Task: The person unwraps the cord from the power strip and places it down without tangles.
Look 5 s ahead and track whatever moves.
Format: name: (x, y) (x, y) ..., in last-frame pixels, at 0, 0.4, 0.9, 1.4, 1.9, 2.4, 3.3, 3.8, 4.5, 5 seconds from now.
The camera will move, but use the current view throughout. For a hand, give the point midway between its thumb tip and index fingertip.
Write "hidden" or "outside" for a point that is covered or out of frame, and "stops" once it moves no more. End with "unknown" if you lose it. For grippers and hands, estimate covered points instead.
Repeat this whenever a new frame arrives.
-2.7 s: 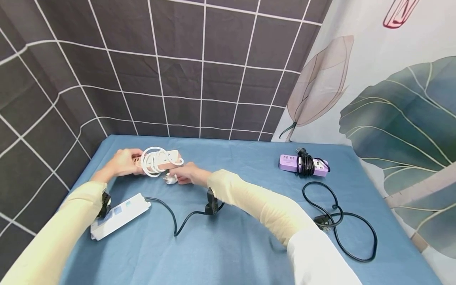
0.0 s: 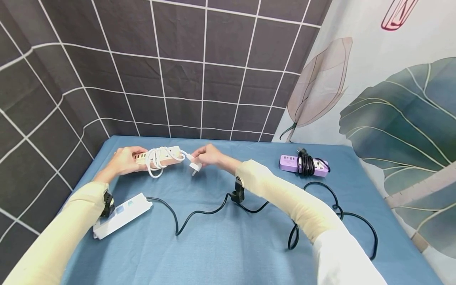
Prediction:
pink power strip with white cord: (158, 158) (156, 155) (153, 154) (153, 151) (152, 150) (155, 152) (158, 154) (159, 157) (160, 161) (161, 162)
right hand: (195, 160) (196, 162) (198, 165) (203, 167) (210, 165) (213, 162) (214, 155) (215, 152) (214, 144) (213, 138)

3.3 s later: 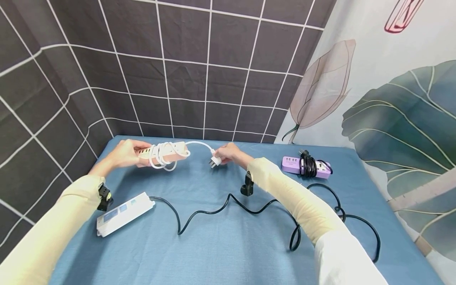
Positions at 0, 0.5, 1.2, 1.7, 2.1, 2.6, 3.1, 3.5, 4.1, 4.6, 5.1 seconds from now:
pink power strip with white cord: (162, 154) (162, 157) (164, 161) (164, 162) (164, 162) (164, 162) (164, 161) (162, 159) (161, 158) (160, 157) (157, 156)
right hand: (217, 155) (217, 152) (217, 144) (216, 139) (216, 135) (214, 127) (212, 125) (212, 124) (212, 121) (212, 117) (218, 125)

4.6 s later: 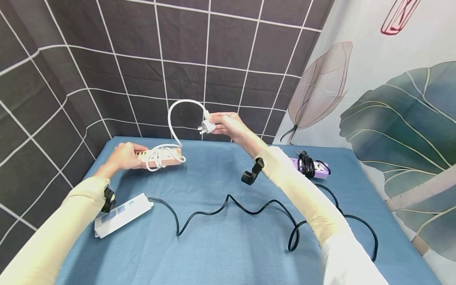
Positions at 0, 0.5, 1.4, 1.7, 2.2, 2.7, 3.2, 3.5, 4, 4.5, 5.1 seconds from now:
right hand: (211, 118) (217, 126) (229, 153) (231, 159) (233, 166) (229, 169) (229, 174) (227, 175) (206, 153) (188, 145) (180, 148)

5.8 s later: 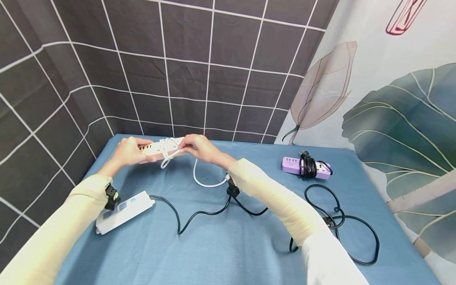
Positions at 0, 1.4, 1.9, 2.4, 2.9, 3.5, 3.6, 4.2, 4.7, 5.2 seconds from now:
pink power strip with white cord: (163, 150) (161, 151) (163, 153) (164, 158) (163, 159) (161, 161) (160, 161) (157, 159) (154, 155) (153, 153)
left hand: (155, 151) (152, 151) (154, 153) (156, 157) (155, 159) (153, 161) (152, 161) (148, 159) (145, 155) (143, 153)
right hand: (181, 151) (197, 148) (199, 147) (200, 144) (200, 140) (201, 136) (200, 137) (202, 141) (204, 152) (206, 164)

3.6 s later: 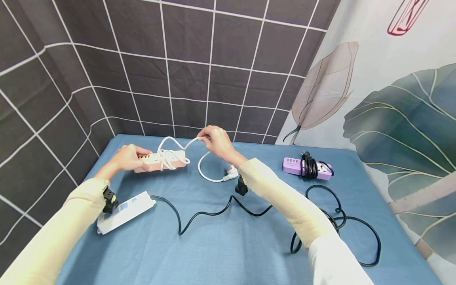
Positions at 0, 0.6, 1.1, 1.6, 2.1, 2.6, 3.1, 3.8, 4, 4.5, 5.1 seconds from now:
pink power strip with white cord: (161, 162) (158, 160) (155, 155) (154, 153) (159, 153) (162, 154) (164, 153) (165, 155) (165, 154) (165, 154) (166, 158)
left hand: (153, 161) (149, 159) (146, 155) (144, 154) (149, 155) (152, 155) (154, 154) (157, 155) (156, 154) (156, 155) (157, 158)
right hand: (201, 137) (203, 141) (205, 152) (207, 165) (213, 174) (216, 178) (204, 152) (194, 155) (196, 156) (199, 156) (205, 150)

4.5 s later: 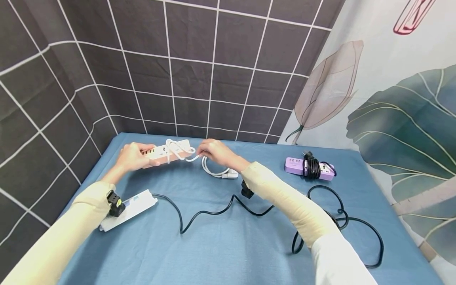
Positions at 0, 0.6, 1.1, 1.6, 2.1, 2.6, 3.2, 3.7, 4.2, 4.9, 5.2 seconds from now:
pink power strip with white cord: (167, 153) (168, 156) (165, 158) (159, 156) (153, 154) (154, 154) (161, 154) (163, 155) (164, 158) (166, 160) (160, 158)
left hand: (158, 154) (159, 157) (156, 158) (150, 157) (144, 155) (146, 155) (151, 155) (154, 156) (155, 159) (156, 160) (152, 159)
right hand: (201, 155) (207, 149) (210, 144) (212, 147) (216, 155) (223, 158) (212, 150) (199, 154) (204, 153) (204, 145) (205, 145)

